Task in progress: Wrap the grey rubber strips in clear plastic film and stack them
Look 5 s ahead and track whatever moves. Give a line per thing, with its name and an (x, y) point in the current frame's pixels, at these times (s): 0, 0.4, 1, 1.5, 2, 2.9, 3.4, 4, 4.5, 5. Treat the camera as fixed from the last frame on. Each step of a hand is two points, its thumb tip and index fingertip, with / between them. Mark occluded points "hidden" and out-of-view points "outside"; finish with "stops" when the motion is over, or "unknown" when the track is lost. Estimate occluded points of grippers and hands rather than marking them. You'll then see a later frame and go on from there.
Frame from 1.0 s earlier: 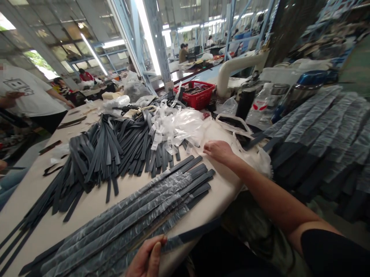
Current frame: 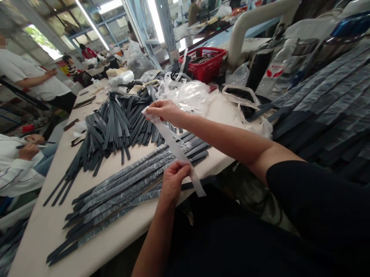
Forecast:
clear plastic film sleeve: (173, 148) (164, 151) (69, 168) (33, 182) (98, 189) (106, 192) (129, 192) (148, 185) (152, 195) (157, 191)
grey rubber strip: hidden hidden hidden (157, 125) (160, 144) (191, 181) (187, 195) (194, 214) (196, 209) (197, 207)
left hand: (190, 167)/(189, 166) (189, 181)/(191, 179) (47, 174)/(54, 178) (54, 175)/(59, 170) (116, 184)/(119, 181) (121, 190)/(126, 189) (156, 198)/(162, 193) (164, 204)/(171, 197) (183, 208)/(187, 202) (192, 208)/(196, 202)
right hand: (143, 110)/(147, 113) (135, 115)/(139, 118) (157, 126)/(153, 129) (157, 135)/(158, 138) (139, 178)/(130, 173) (186, 184)/(190, 181) (180, 199)/(187, 201) (200, 210)/(213, 216) (199, 212)/(208, 218) (201, 213)/(208, 219)

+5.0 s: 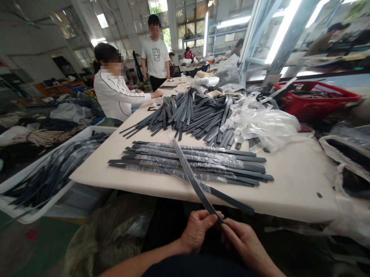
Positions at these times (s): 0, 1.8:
clear plastic film sleeve: (192, 177) (191, 222)
grey rubber strip: (220, 219) (191, 222)
left hand: (216, 215)/(220, 215) (176, 169)/(173, 159)

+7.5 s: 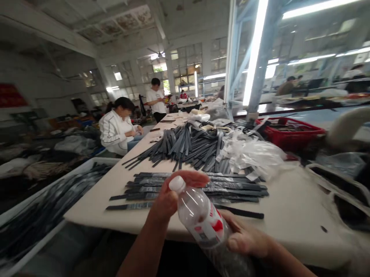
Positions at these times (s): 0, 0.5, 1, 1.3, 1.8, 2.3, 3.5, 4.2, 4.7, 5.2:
clear water bottle with red label: (208, 227) (185, 227) (156, 226) (154, 198) (141, 204) (155, 156) (140, 147) (140, 167) (136, 168) (141, 166)
white bottle cap: (177, 185) (158, 195) (130, 210) (124, 194) (117, 191) (107, 198) (131, 201) (130, 200) (130, 200) (119, 203)

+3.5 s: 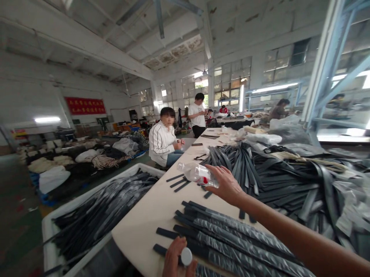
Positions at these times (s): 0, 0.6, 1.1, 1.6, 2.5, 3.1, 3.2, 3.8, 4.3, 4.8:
clear water bottle with red label: (199, 175) (191, 198) (186, 197) (191, 195) (277, 208) (235, 205) (223, 201) (192, 194) (187, 191) (197, 184)
white bottle cap: (186, 256) (188, 258) (189, 259) (175, 260) (159, 208) (172, 207) (167, 206) (145, 227) (144, 228) (143, 224)
left hand: (189, 257)/(184, 244) (194, 261)/(188, 246) (196, 262)/(188, 246) (178, 257)/(172, 241) (164, 210)/(164, 207) (173, 207)/(172, 203) (169, 207)/(171, 204) (149, 224)/(149, 219) (149, 226)/(148, 220) (148, 222)/(146, 216)
right hand: (208, 186)/(205, 167) (199, 202)/(190, 190) (193, 199)/(184, 191) (195, 200)/(190, 186) (271, 225)/(275, 203) (243, 216)/(239, 196) (231, 210)/(226, 191) (202, 196)/(193, 186) (193, 186)/(187, 183) (202, 200)/(201, 183)

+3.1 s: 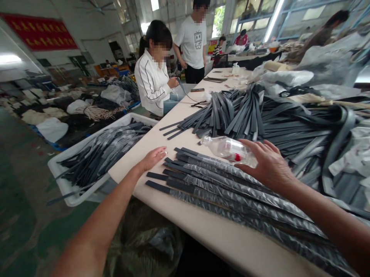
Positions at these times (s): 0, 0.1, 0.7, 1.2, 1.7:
clear water bottle with red label: (231, 151) (218, 147) (185, 141) (180, 138) (191, 131)
white bottle cap: (164, 152) (158, 152) (136, 169) (136, 170) (134, 166)
left hand: (164, 152)/(165, 149) (160, 152)/(163, 150) (140, 167)/(141, 163) (140, 168)/(140, 163) (139, 165)/(137, 160)
right hand: (237, 160)/(238, 142) (225, 154)/(224, 137) (196, 142)/(187, 133) (187, 133)/(181, 130) (195, 146)/(197, 129)

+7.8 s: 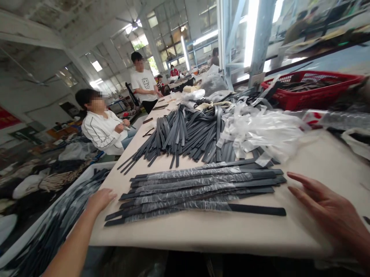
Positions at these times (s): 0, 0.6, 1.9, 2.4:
clear plastic film sleeve: hidden hidden (219, 181) (193, 164)

